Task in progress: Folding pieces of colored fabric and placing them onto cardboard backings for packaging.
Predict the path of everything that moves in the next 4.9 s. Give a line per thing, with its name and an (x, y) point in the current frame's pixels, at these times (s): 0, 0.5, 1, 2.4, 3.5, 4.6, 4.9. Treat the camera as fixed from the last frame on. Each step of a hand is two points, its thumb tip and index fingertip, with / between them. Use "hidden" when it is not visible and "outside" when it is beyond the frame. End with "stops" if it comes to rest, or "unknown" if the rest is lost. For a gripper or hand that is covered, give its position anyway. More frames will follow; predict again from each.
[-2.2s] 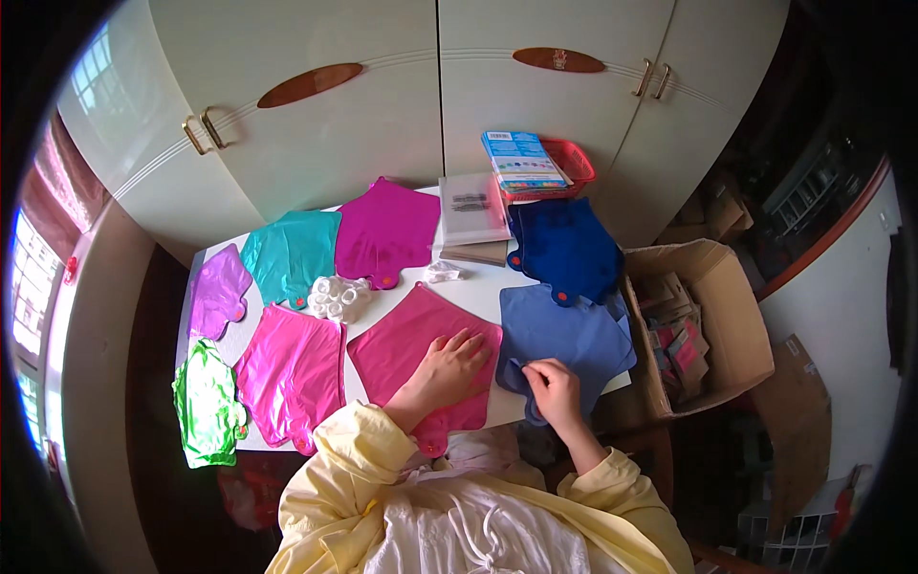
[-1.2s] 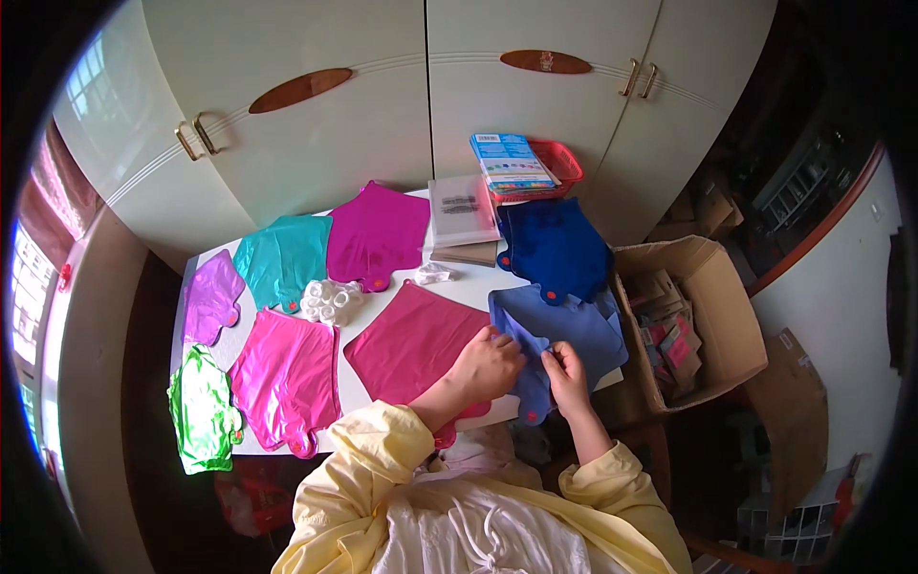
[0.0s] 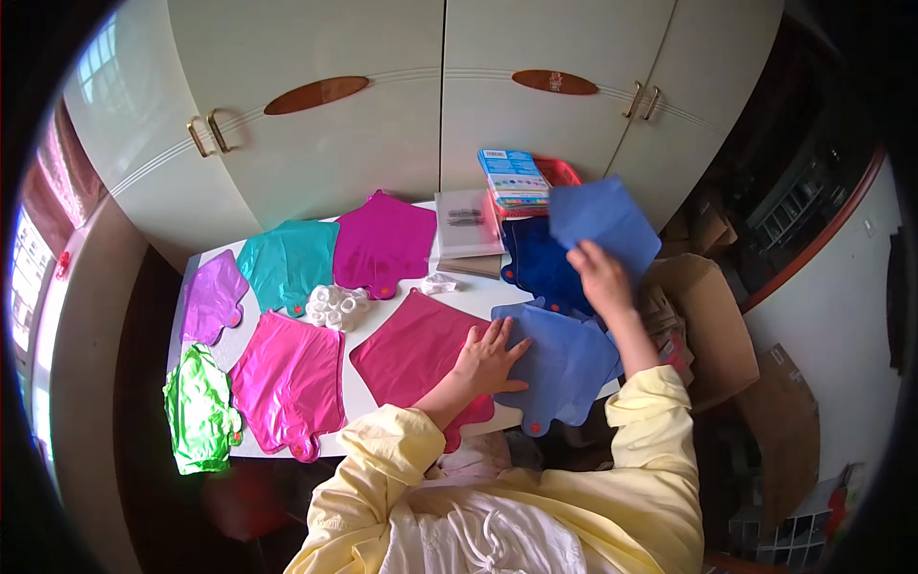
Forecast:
light blue fabric piece: (605, 227) (561, 257) (563, 233) hidden (475, 185) (385, 233) (390, 231)
dark blue fabric piece: (542, 261) (542, 261) (547, 255) (566, 257) (400, 126) (330, 222) (336, 221)
magenta fabric piece: (383, 243) (383, 243) (383, 243) (383, 243) (383, 243) (373, 281) (381, 280)
left hand: (525, 387)/(528, 338) (486, 375)/(494, 330) (532, 377)/(543, 335) (532, 329)/(531, 297) (285, 222)/(282, 207) (345, 273)/(350, 268) (353, 277)/(354, 268)
right hand: (578, 261)/(578, 247) (532, 287)/(536, 288) (561, 244)/(564, 244) (592, 254)/(592, 261) (397, 186)/(402, 184) (355, 274)/(366, 269) (360, 265)/(370, 264)

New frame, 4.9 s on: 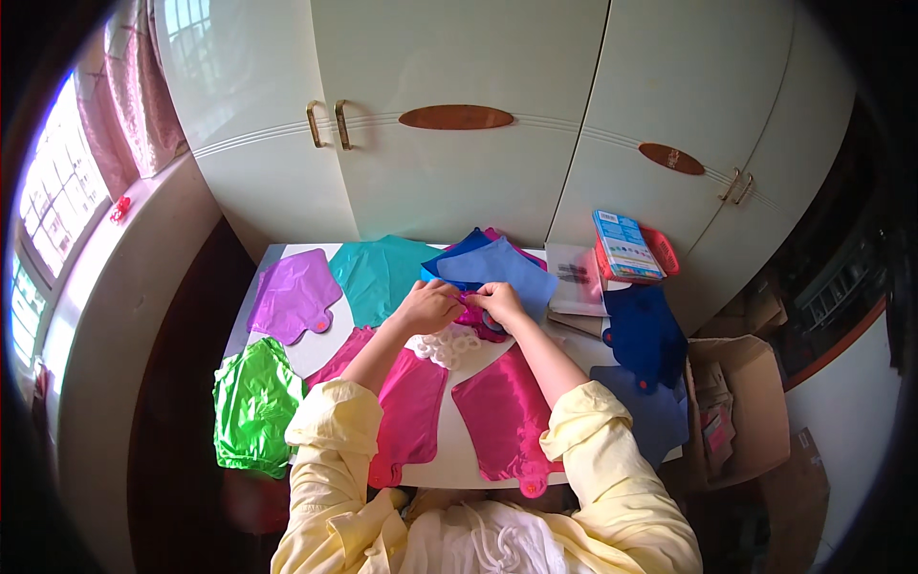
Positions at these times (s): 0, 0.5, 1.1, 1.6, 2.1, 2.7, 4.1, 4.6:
light blue fabric piece: (502, 271) (557, 290) (472, 160) (390, 273) (394, 274) (400, 269) (302, 177) (302, 290)
dark blue fabric piece: (458, 251) (522, 190) (421, 230) (339, 269) (342, 267) (347, 263) hidden (256, 309)
magenta fabric piece: (479, 316) (513, 246) hidden hidden hidden hidden hidden hidden
teal fabric piece: (379, 277) (379, 277) (379, 277) (379, 277) (379, 277) (375, 312) hidden hidden
left hand: (463, 310)/(462, 300) (459, 329)/(464, 320) (422, 305)/(424, 288) (356, 361)/(355, 332) (351, 364)/(361, 341) (378, 348)/(365, 312) (385, 351)/(377, 315) (296, 378)/(286, 360)
right hand: (466, 298)/(475, 299) (543, 218)/(543, 222) (446, 199)/(432, 191) (376, 326)/(376, 320) (374, 322)/(375, 318) (371, 311)/(381, 302) (293, 228)/(277, 225) (299, 339)/(303, 335)

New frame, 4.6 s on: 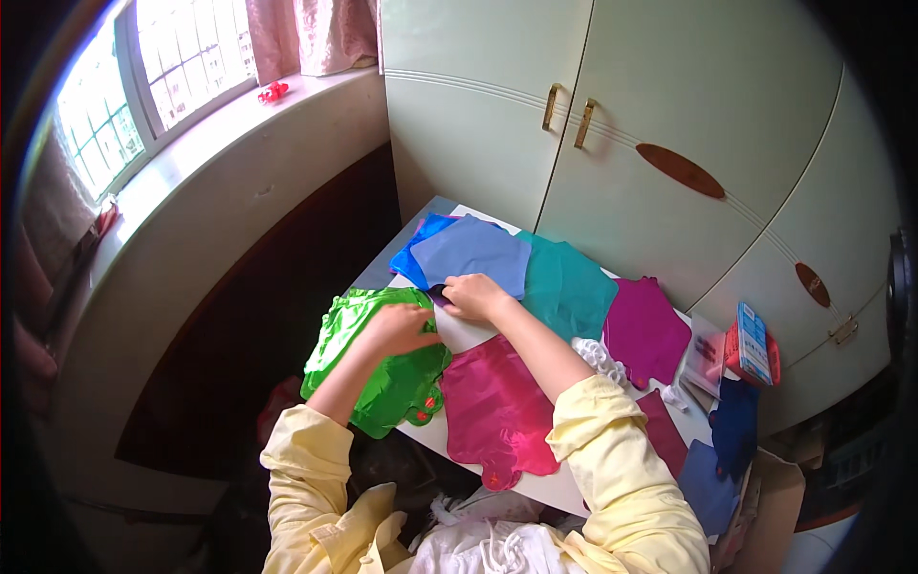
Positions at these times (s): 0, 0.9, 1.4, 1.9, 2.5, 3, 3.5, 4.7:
light blue fabric piece: (473, 257) (475, 250) (476, 249) (540, 228) (441, 279) (421, 334) (401, 343) (405, 345)
dark blue fabric piece: (415, 253) (423, 231) (425, 229) (409, 245) (382, 272) (359, 319) (337, 341) (338, 348)
light purple fabric piece: (449, 266) (441, 284) (440, 281) (528, 174) hidden hidden hidden hidden
shiny green fabric piece: (376, 360) (376, 360) (376, 360) (376, 360) (376, 360) (376, 360) (376, 360) (375, 408)
left hand: (437, 342)/(429, 317) (444, 316)/(445, 281) (452, 321)/(445, 290) (464, 325)/(459, 292) (410, 341)/(402, 312) (362, 339)/(350, 318) (329, 387)/(306, 361) (376, 421)/(377, 407)
right hand: (449, 302)/(453, 300) (451, 286)/(458, 281) (455, 279)/(461, 274) (580, 160)/(576, 157) (428, 307)/(425, 300) (411, 401)/(410, 399) (405, 423)/(409, 411) (388, 401)/(394, 392)

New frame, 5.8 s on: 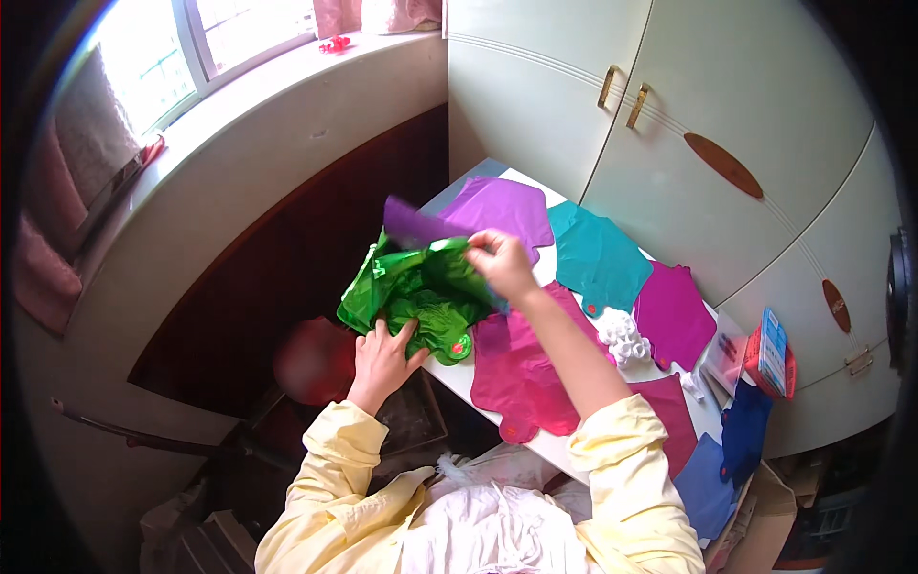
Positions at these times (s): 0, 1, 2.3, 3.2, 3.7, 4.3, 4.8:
light blue fabric piece: (473, 258) (522, 401) (542, 398) (632, 442) (611, 441) (609, 451) (607, 451)
dark blue fabric piece: hidden (462, 367) (519, 341) (632, 380) (604, 380) (601, 388) hidden
left hand: (425, 354)/(411, 322) (472, 429)/(473, 427) (504, 444)/(513, 436) (558, 448)/(560, 426) (573, 490)/(578, 495) (570, 492)/(575, 501) (567, 474)/(575, 485)
right hand: (466, 251)/(465, 246) (478, 470)/(480, 461) (603, 487)/(629, 463) (670, 449)/(680, 426) (647, 440)/(661, 421) (646, 399)/(649, 376) (650, 393)/(649, 387)

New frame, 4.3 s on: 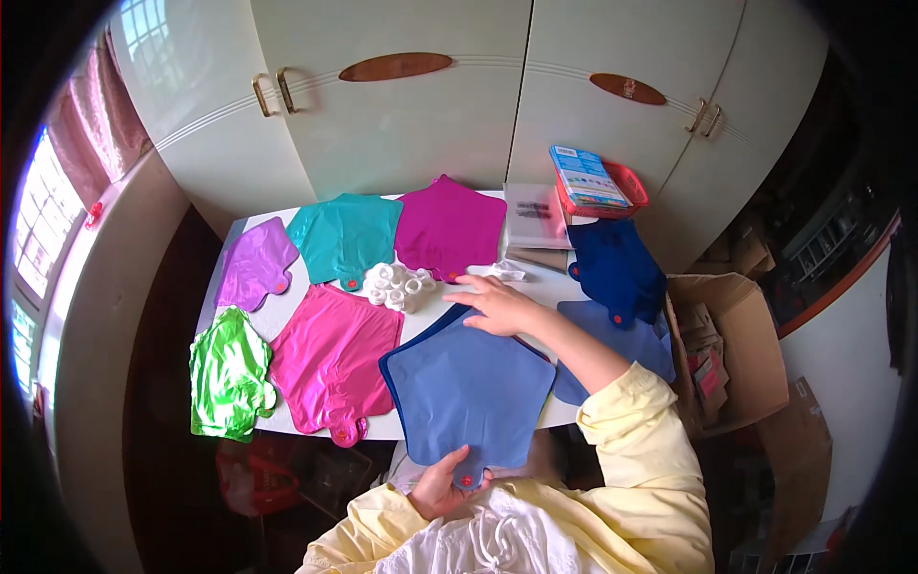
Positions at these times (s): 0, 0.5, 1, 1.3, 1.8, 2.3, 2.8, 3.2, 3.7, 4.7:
left hand: (464, 449)/(481, 452) (444, 436)/(469, 439) (473, 453)/(482, 457) (468, 446)/(485, 451) (467, 438)/(481, 447) (472, 441)/(483, 449) (473, 442)/(486, 448) (468, 436)/(485, 442) (472, 436)/(484, 442) (424, 395)/(409, 391)
right hand: (466, 320)/(451, 298) (470, 311)/(468, 306) (463, 298)/(486, 314) (464, 303)/(478, 307) (458, 307)/(471, 308) (477, 318)/(481, 314) (460, 299)/(471, 302) (462, 297)/(474, 295) (451, 381)/(455, 351) (448, 368)/(453, 341)

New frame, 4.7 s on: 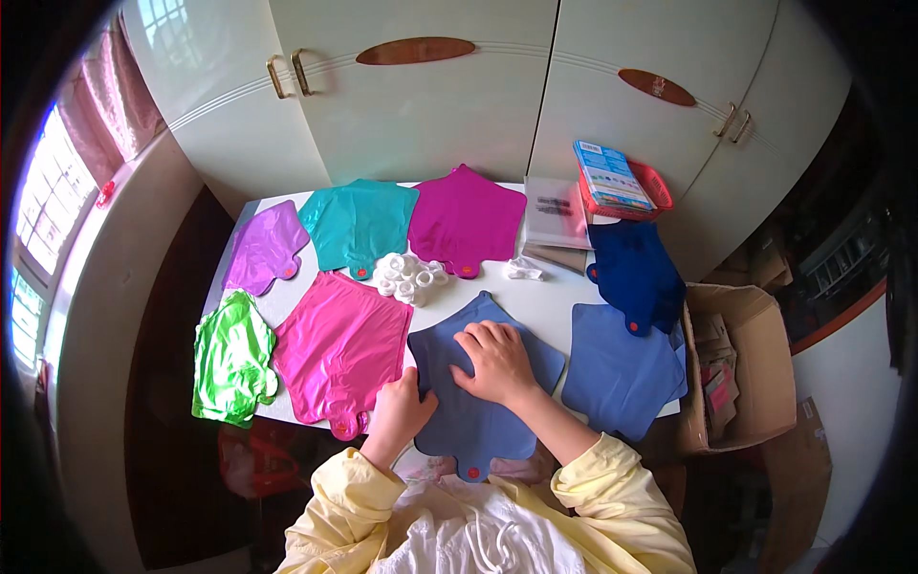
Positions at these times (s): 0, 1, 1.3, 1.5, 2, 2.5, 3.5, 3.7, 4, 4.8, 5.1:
light blue fabric piece: (483, 380) (482, 375) (483, 374) (482, 375) (494, 377) (500, 376) (504, 369) (509, 364) stops
dark pink fabric pieces: hidden hidden hidden hidden (455, 357) (461, 379) (467, 376) stops
left hand: (429, 392)/(414, 386) (429, 373)/(414, 373) (426, 359)/(410, 357) (428, 373)/(414, 364) (455, 391)/(448, 380) (452, 379)/(461, 359) (454, 386)/(463, 351) (459, 378)/(465, 342) (445, 345)/(451, 321) (464, 423)/(460, 332) (467, 388)/(451, 321)
right hand: (455, 365)/(462, 338) (458, 361)/(457, 338) (458, 363)/(448, 345) (454, 368)/(444, 346) (470, 353)/(469, 341) (472, 346)/(481, 343) (465, 395)/(475, 362) (471, 386)/(478, 351) (474, 393)/(480, 352) (472, 428)/(482, 352) unknown

